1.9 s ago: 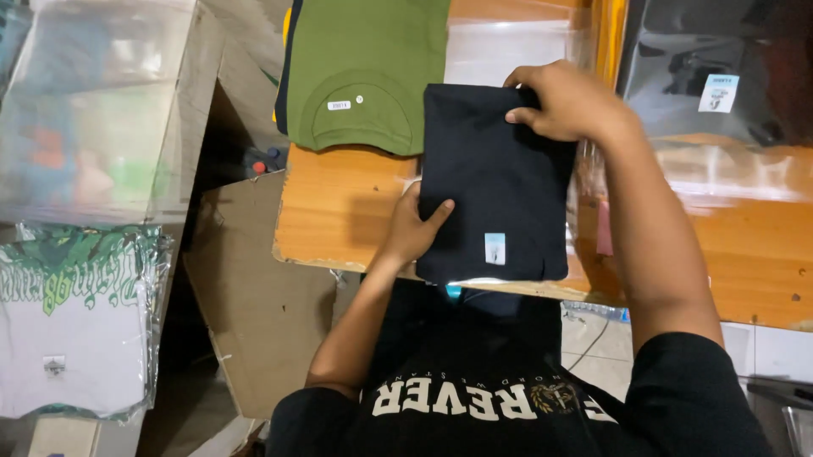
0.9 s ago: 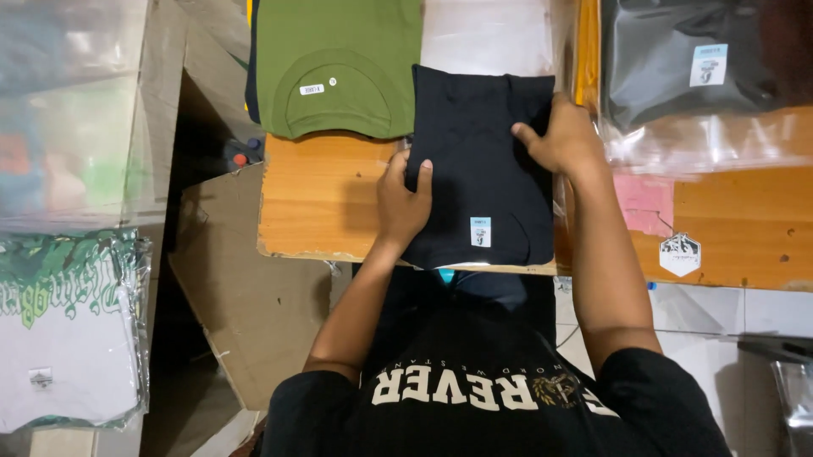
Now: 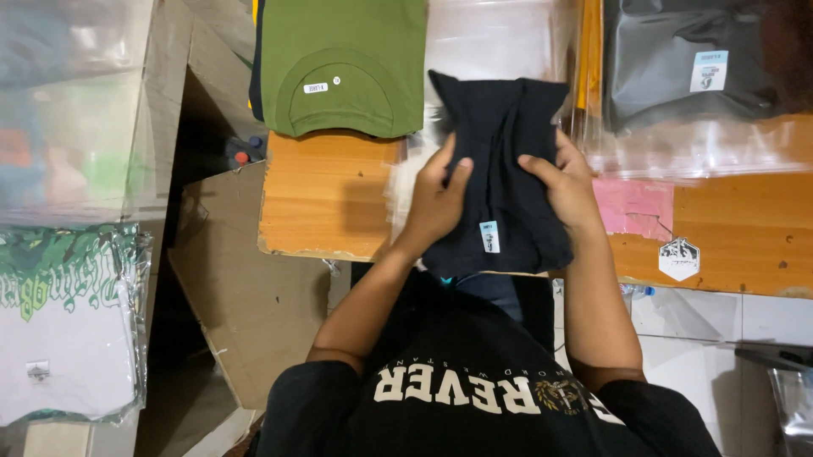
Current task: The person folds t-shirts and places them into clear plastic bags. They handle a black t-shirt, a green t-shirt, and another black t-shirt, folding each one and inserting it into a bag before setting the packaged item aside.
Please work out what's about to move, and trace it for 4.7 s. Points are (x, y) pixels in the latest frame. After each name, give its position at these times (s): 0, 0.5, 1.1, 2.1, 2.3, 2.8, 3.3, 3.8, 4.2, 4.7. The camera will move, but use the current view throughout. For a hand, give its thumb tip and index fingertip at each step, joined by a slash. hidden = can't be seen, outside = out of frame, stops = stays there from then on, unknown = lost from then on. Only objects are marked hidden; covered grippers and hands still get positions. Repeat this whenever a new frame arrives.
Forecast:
black t-shirt: (498, 175) (504, 168) (489, 218) (603, 215) (598, 220) (574, 236) (588, 233) (572, 269) (533, 253) (529, 239)
clear plastic bag: (493, 44) (493, 44) (493, 44) (495, 98) (495, 95) (503, 95) (505, 95) (506, 93) (510, 91) (514, 98)
left hand: (465, 158)/(459, 127) (497, 139)/(496, 122) (471, 127)/(472, 89) (472, 197)/(472, 186) (475, 180)/(471, 183) (510, 216)/(491, 150) (469, 152)/(475, 157) (490, 167)/(476, 142) (488, 160)/(493, 120) (525, 172)/(557, 134)
right hand: (521, 160)/(528, 129) (485, 155)/(499, 114) (501, 250)/(487, 207) (621, 233)/(656, 139) (620, 237)/(649, 146) (602, 251)/(615, 162) (620, 250)/(638, 159) (606, 288)/(601, 192) (552, 270)/(544, 192) (535, 242)/(535, 165)

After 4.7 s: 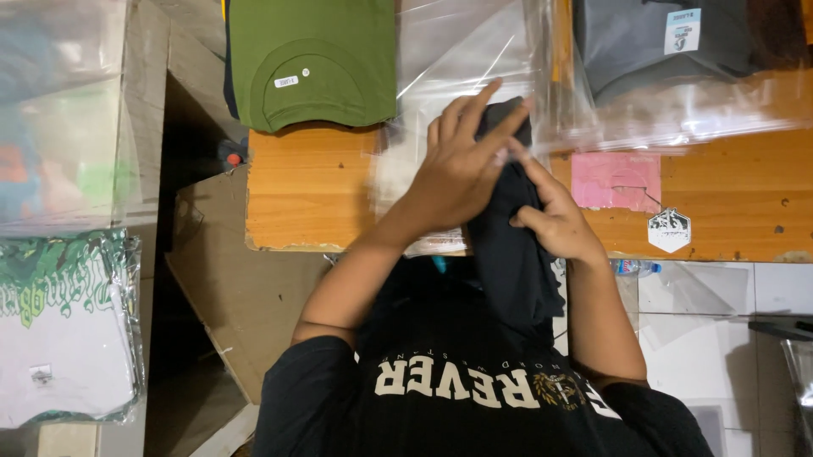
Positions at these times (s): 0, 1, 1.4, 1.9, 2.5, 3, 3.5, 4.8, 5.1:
black t-shirt: (511, 218) (509, 137) (518, 131) (492, 164) (477, 175) (494, 179) (484, 181) (485, 187) (491, 191)
clear plastic bag: (467, 70) (515, 124) (528, 143) (499, 158) (485, 150) (484, 152) (476, 150) (477, 157) (485, 161)
left hand: (499, 149)/(526, 106) (518, 199)/(410, 120) (510, 217)/(472, 137) (424, 144)/(431, 156) (430, 123)/(437, 133) (412, 138)/(419, 145) (403, 132)/(414, 145) (473, 153)/(463, 114) (487, 152)/(476, 108)
right hand: (518, 221)/(512, 142) (528, 142)/(544, 61) (540, 126)/(559, 31) (513, 146)/(513, 67) (468, 166)/(467, 99) (459, 211)/(449, 179) (432, 179)/(434, 131) (437, 200)/(452, 138) (434, 214)/(490, 137)

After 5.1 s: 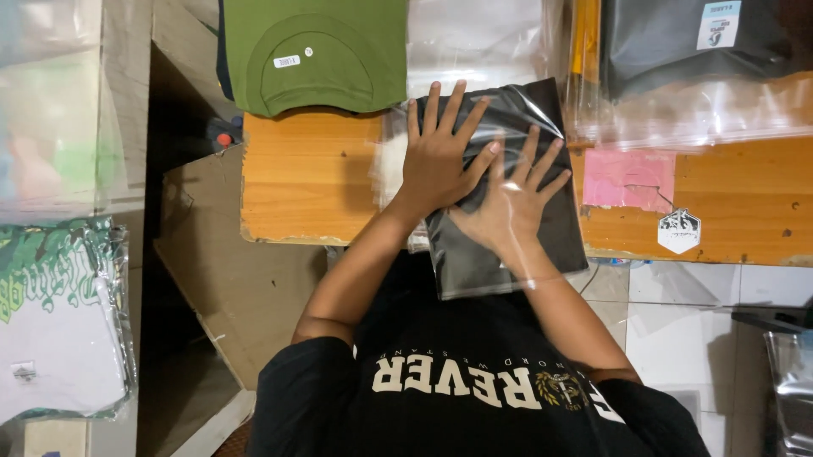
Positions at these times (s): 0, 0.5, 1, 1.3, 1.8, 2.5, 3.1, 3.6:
black t-shirt: (499, 187) (494, 180) (489, 172) (490, 168) (490, 169) (482, 173) (581, 111) (610, 102)
clear plastic bag: (495, 155) (492, 150) (489, 141) (490, 140) (488, 140) (480, 143) (563, 133) (599, 125)
left hand: (498, 145)/(488, 98) (489, 131)/(479, 82) (481, 121)/(474, 74) (481, 127)/(475, 70) (451, 170)/(468, 128) (412, 255)/(437, 243) (465, 80)/(463, 19) (452, 93)/(447, 64)
right hand: (439, 208)/(501, 129) (440, 212)/(496, 136) (458, 260)/(498, 187) (480, 262)/(491, 234) (527, 278)/(530, 254) (578, 241)/(558, 233) (661, 156)/(666, 165) (766, 79)/(772, 90)

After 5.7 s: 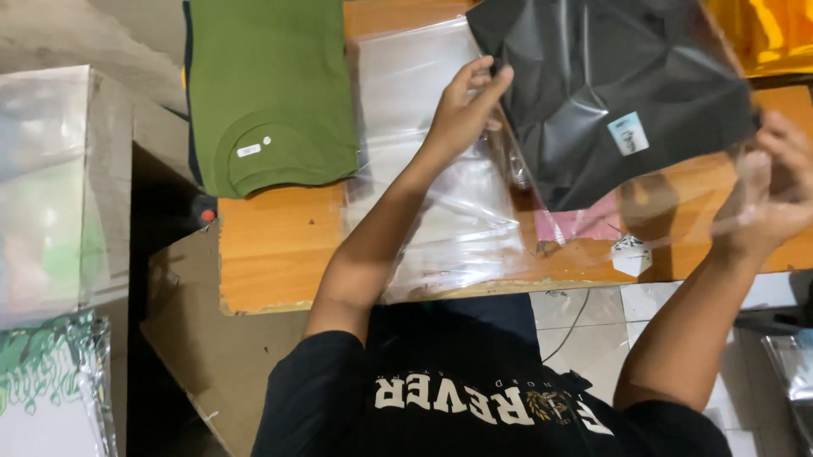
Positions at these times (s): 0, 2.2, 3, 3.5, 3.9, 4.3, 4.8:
black t-shirt: (603, 83) (598, 18) (588, 20) (571, 70) stops
olive green t-shirt: (271, 91) (271, 91) (271, 91) (271, 91) (275, 75) (289, 69) (249, 79)
clear plastic bag: (612, 102) (598, 45) (589, 45) (552, 45) stops
left hand: (506, 73)/(493, 58) outside outside (342, 130)/(326, 83) (285, 239)/(280, 210) (246, 219)/(243, 191) (215, 121)/(105, 69)

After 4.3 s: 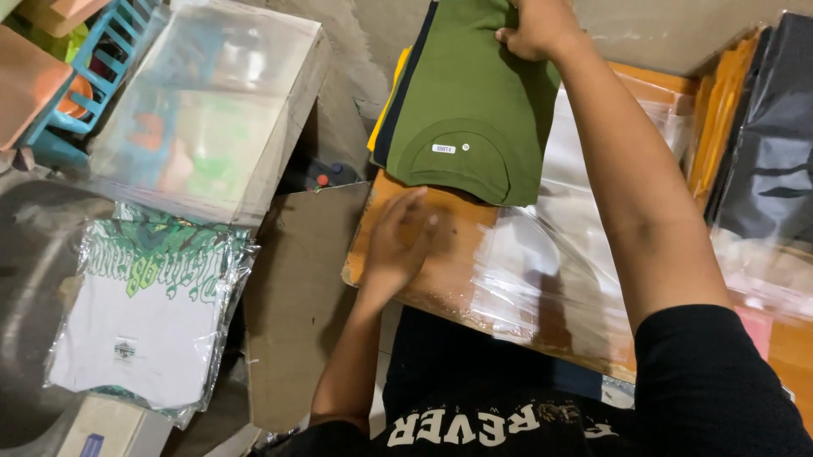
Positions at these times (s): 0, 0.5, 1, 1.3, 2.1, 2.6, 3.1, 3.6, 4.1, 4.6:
olive green t-shirt: (476, 91) (508, 103) (607, 245) (583, 248) (573, 244) (576, 247) (599, 236) (608, 245) (597, 271) (617, 285)
left hand: (436, 218)/(426, 189) (460, 126)/(402, 51) (534, 267)/(526, 242) (523, 255)/(521, 248) (516, 233)/(518, 220) (531, 233)/(524, 201) (595, 250)/(589, 208) (603, 250)/(609, 219) (603, 188)/(607, 191) (659, 198)/(627, 162)
right hand: (496, 33)/(510, 12) (560, 79)/(566, 53) (615, 167)/(631, 160) (618, 188)/(622, 163) (612, 271)/(641, 265) (626, 263)/(627, 240) (611, 267)/(619, 219) (613, 291)/(625, 229) (617, 356)/(607, 281) (626, 334)/(659, 255)

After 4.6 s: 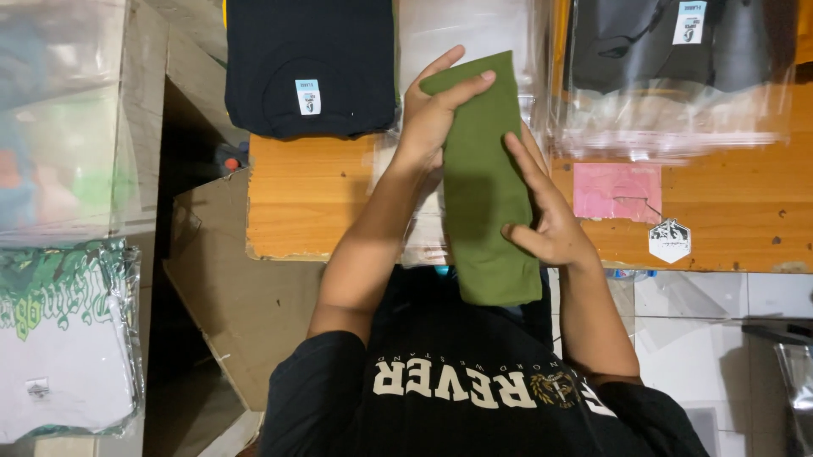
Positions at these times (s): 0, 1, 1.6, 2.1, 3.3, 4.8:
olive green t-shirt: (485, 180) (613, 214) (601, 221) (585, 235) (578, 242) (494, 201)
clear plastic bag: (470, 36) (467, 83) (471, 84) (470, 88) (477, 85) (480, 87)
left hand: (491, 77)/(468, 47) (467, 151)/(490, 134) (472, 209)/(474, 168) (424, 151)/(453, 143) (443, 116)/(461, 107) (520, 188)/(534, 156)
right hand: (507, 225)/(509, 137) (633, 248)/(655, 146) (621, 250)/(633, 154) (606, 265)/(611, 165) (601, 274)/(600, 173) (502, 214)/(489, 153)

